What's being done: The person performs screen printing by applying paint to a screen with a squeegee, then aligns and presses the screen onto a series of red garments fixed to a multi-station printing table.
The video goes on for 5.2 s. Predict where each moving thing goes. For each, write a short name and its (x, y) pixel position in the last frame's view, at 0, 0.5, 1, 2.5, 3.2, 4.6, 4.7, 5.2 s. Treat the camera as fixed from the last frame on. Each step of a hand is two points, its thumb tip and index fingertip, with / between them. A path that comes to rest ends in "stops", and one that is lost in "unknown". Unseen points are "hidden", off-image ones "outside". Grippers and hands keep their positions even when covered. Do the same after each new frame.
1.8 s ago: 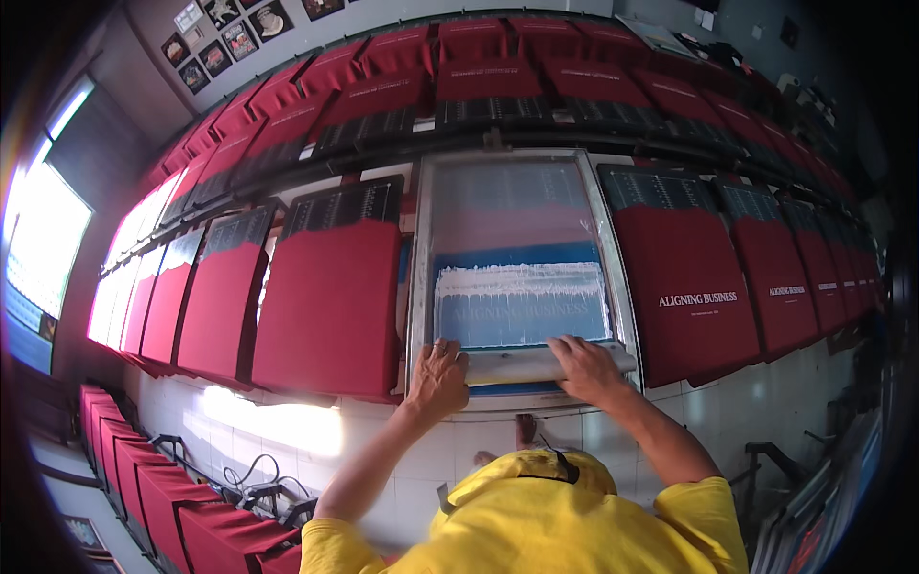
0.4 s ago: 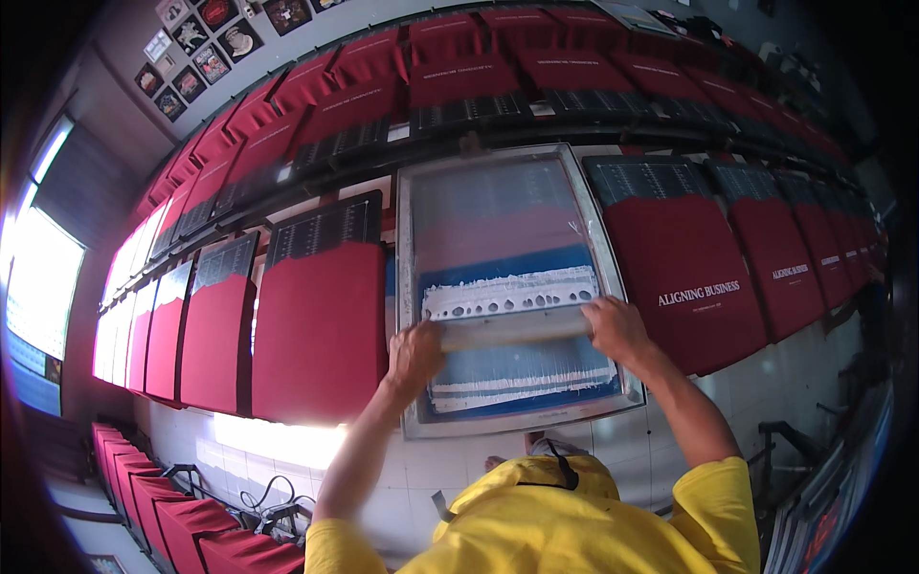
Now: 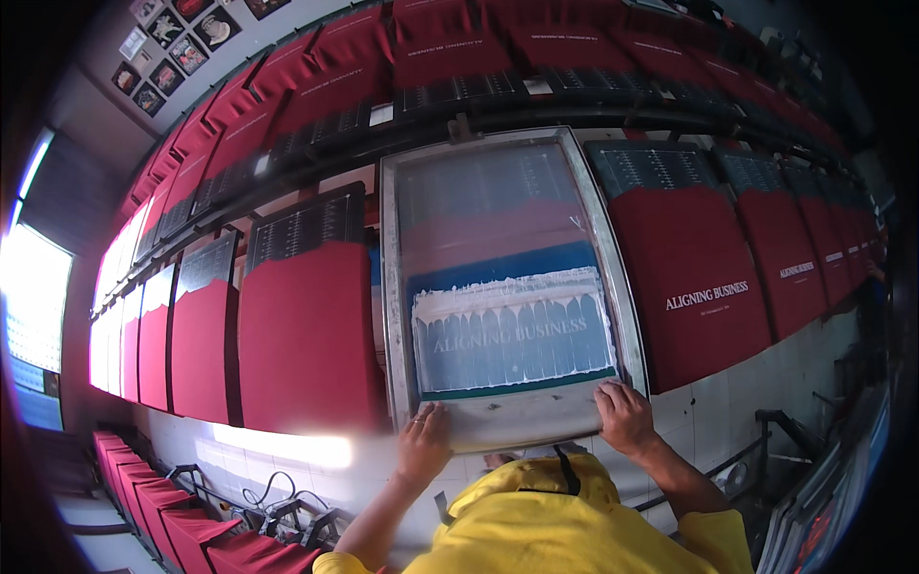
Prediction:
metal-framed printing screen: (503, 280) (503, 280) (503, 280) (493, 280) (321, 319) stops
squeegee with green blade: (521, 415) (511, 314) (524, 413) (528, 420) (351, 436) (307, 433) (321, 429) (310, 431)
left hand: (439, 432)/(445, 409) (428, 331)/(434, 320) (447, 431)/(451, 406) (391, 396)/(393, 393) (260, 404)/(267, 405) (262, 445)/(259, 423) (273, 455)/(270, 430) (265, 434)/(269, 420)
right hand: (605, 405)/(601, 391) (594, 302)/(591, 300) (608, 406)/(605, 397) (652, 345)/(649, 361) (459, 384)/(469, 386) (378, 457)/(370, 424) (389, 467)/(369, 431) (378, 450)/(371, 439)

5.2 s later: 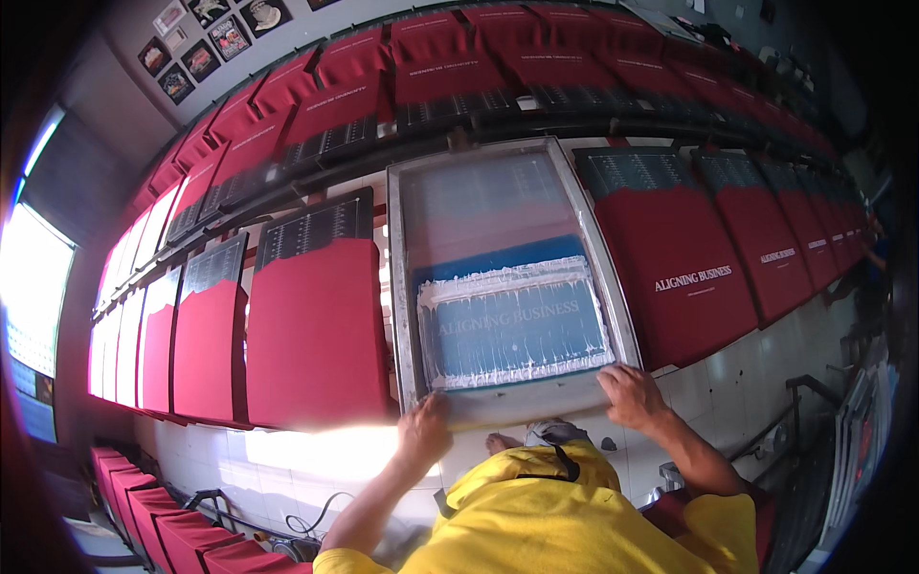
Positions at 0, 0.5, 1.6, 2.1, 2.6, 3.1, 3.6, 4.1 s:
squeegee with green blade: (523, 400) (509, 328) (507, 315) (518, 370) (524, 396) (522, 405) (536, 398) (526, 406)
left hand: (437, 425)/(445, 405) (430, 354)/(439, 331) (426, 340)/(434, 321) (431, 403)/(438, 376) (449, 441)/(452, 407) (395, 393)/(404, 405) (407, 387)/(411, 387) (393, 398)/(399, 400)
right hand: (611, 396)/(605, 385) (595, 323)/(587, 316) (590, 307)/(583, 300) (606, 359)/(596, 347) (581, 420)/(593, 380) (629, 338)/(627, 336) (644, 327)/(642, 342) (631, 327)/(627, 334)

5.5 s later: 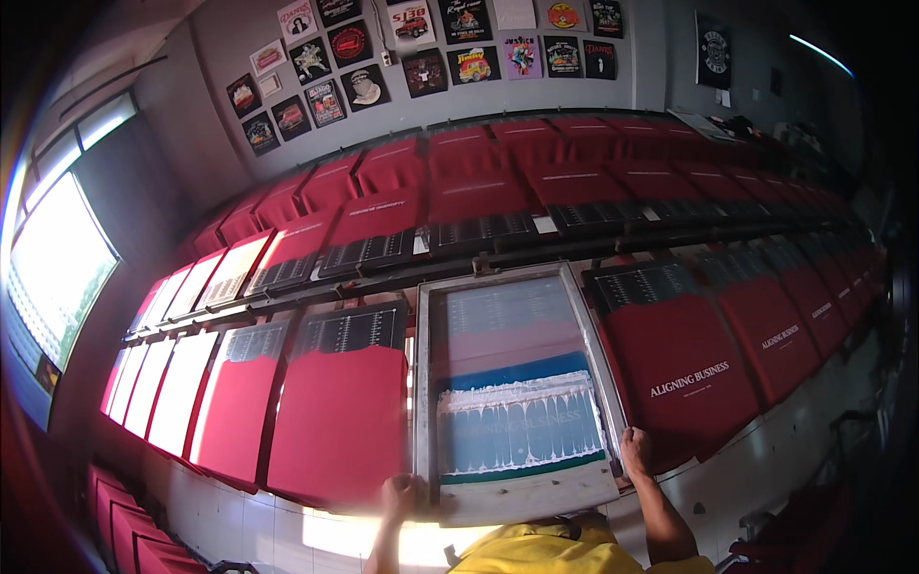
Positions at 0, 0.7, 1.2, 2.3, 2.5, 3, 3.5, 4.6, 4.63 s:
squeegee with green blade: (527, 491) (525, 489) (519, 422) (527, 476) (529, 473) (518, 461) (517, 467) (514, 437) (515, 428)
left hand: (414, 476)/(420, 485) (520, 533)/(526, 532) (524, 515)/(530, 527) (519, 513)/(532, 524) (486, 505)/(476, 482) (443, 474)/(447, 467) (442, 490)/(450, 467) (442, 451)/(447, 437) (442, 445)/(447, 433)
right hand: (627, 427)/(626, 437) (563, 504)/(546, 482) (550, 432)/(539, 417) (554, 480)/(549, 471) (555, 476)/(549, 463) (596, 455)/(591, 447) (591, 457)/(586, 449) (587, 430)/(584, 426) (586, 423)/(583, 419)

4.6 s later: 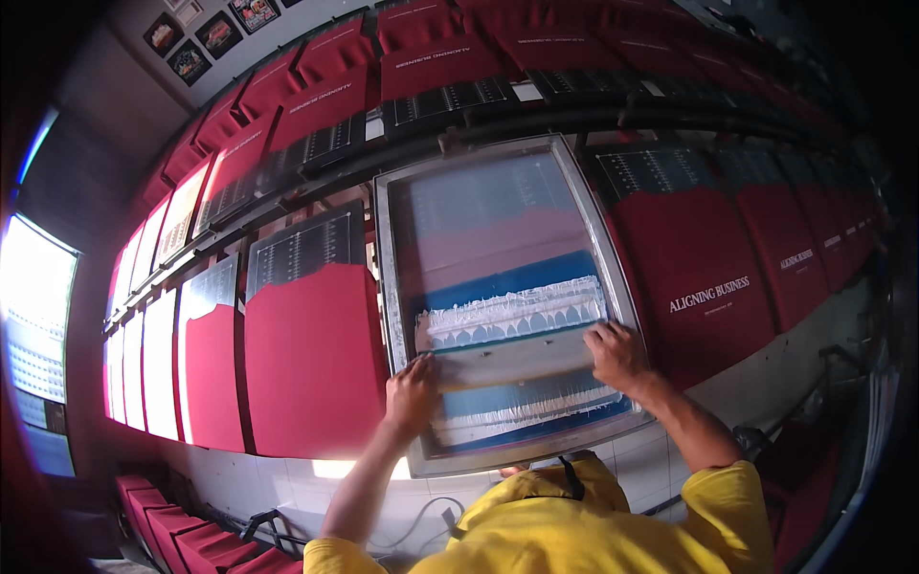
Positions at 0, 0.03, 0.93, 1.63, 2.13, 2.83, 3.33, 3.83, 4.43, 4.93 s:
metal-framed printing screen: (503, 298) (503, 298) (503, 298) (502, 293) (504, 283) (345, 333) (339, 323) (338, 327) (314, 340) (319, 339)
squeegee with green blade: (513, 360) (512, 348) (530, 420) (536, 420) (540, 415) (380, 453) (365, 436) (360, 443) (332, 452) (329, 438)
left hand: (430, 384)/(433, 365) (429, 377)/(432, 360) (457, 456)/(458, 429) (413, 419)/(412, 417) (399, 409)/(404, 408) (262, 432)/(273, 433) (255, 417)/(264, 417) (255, 424)/(262, 428) (255, 450)/(252, 438) (269, 447)/(275, 435)
right hand: (597, 349)/(594, 344) (596, 341)/(593, 336) (596, 439)/(604, 409) (646, 344)/(645, 343) (649, 338)/(655, 340) (492, 394)/(508, 392) (467, 379)/(492, 374) (463, 385)/(482, 382) (399, 444)/(406, 421) (390, 453)/(382, 444)

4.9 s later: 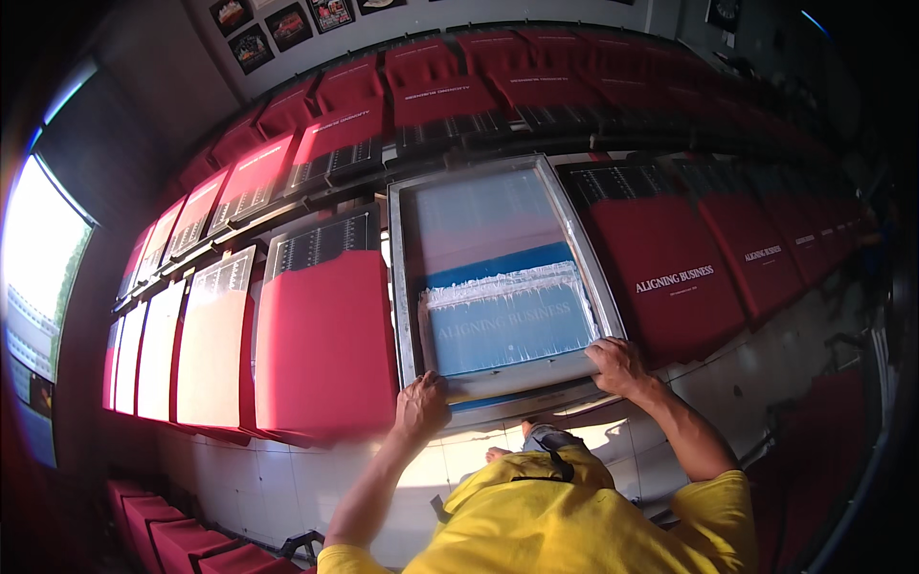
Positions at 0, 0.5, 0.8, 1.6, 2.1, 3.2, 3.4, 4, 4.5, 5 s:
metal-framed printing screen: (500, 284) (500, 284) (500, 284) (500, 284) (500, 284) (496, 289) (494, 288) (491, 287) (471, 294) (474, 296)
squeegee with green blade: (520, 377) (516, 394) (502, 315) (507, 367) (502, 314) (518, 402) (513, 403) (521, 410) (519, 409) (515, 404)
left hand: (436, 403)/(445, 388) (438, 417)/(447, 393) (425, 339)/(434, 321) (431, 394)/(438, 368) (423, 339)/(432, 324) (413, 399)/(409, 404) (394, 395)/(395, 406) (387, 395)/(394, 400) (389, 418)/(398, 424) (416, 418)/(407, 426)
right hand: (598, 371)/(594, 360) (595, 377)/(590, 367) (581, 302)/(574, 298) (587, 349)/(581, 339) (583, 303)/(577, 298) (615, 331)/(616, 323) (612, 330)/(613, 324) (625, 330)/(623, 324) (604, 319)/(600, 313) (600, 318)/(598, 312)

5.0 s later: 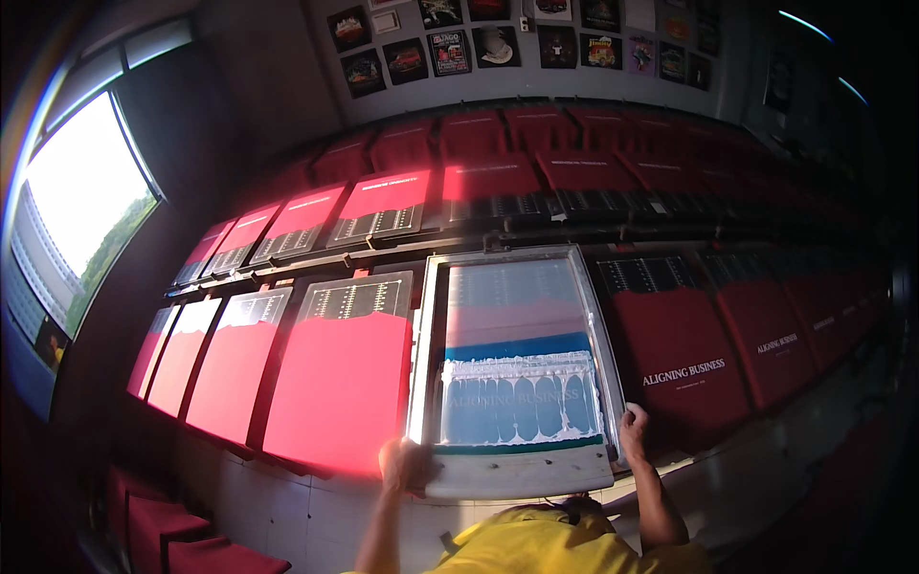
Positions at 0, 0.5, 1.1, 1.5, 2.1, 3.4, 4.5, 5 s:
squeegee with green blade: (518, 469) (520, 476) (518, 473) (518, 473) (515, 476) (509, 472) (510, 385) (510, 383)
left hand: (424, 450)/(416, 455) (407, 447)/(404, 458) (410, 447)/(405, 455) (406, 446)/(404, 458) (409, 452)/(403, 467) (441, 497)/(447, 505) (514, 492)/(527, 505) (513, 493)/(521, 506)
right hand: (627, 411)/(627, 405) (626, 412)/(624, 407) (625, 414)/(625, 406) (623, 411)/(622, 403) (612, 421)/(615, 395) (558, 470)/(555, 445) (540, 394)/(533, 383) (544, 383)/(537, 377)

